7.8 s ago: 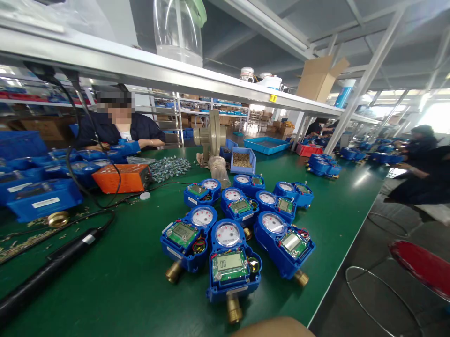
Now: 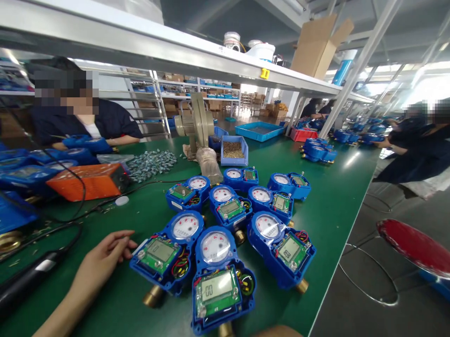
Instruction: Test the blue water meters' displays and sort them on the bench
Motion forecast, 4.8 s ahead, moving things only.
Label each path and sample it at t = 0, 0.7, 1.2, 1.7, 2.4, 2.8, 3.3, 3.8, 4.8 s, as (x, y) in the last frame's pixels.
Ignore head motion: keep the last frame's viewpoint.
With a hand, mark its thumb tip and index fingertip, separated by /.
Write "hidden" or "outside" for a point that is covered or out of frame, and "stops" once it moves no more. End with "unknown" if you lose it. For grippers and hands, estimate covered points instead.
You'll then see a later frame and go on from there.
left hand: (130, 238)/(135, 234) (123, 245)/(132, 233) (119, 245)/(130, 235) (120, 243)/(130, 235) (116, 244)/(127, 237) (116, 243)/(128, 236) (119, 242)/(130, 236) (122, 242)/(130, 236) (125, 241)/(132, 235)

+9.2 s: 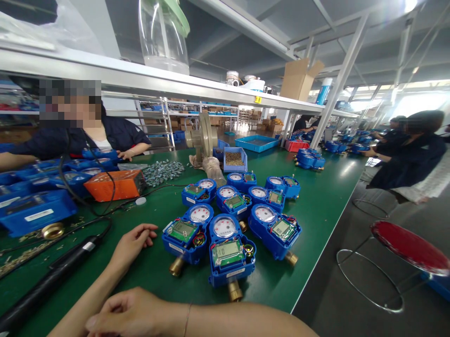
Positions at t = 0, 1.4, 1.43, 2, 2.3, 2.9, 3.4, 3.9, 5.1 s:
right hand: (87, 330)/(96, 336) (81, 336)/outside (81, 336)/outside (79, 335)/outside (80, 335)/outside (81, 336)/outside (84, 336)/outside (83, 335)/outside (79, 336)/outside

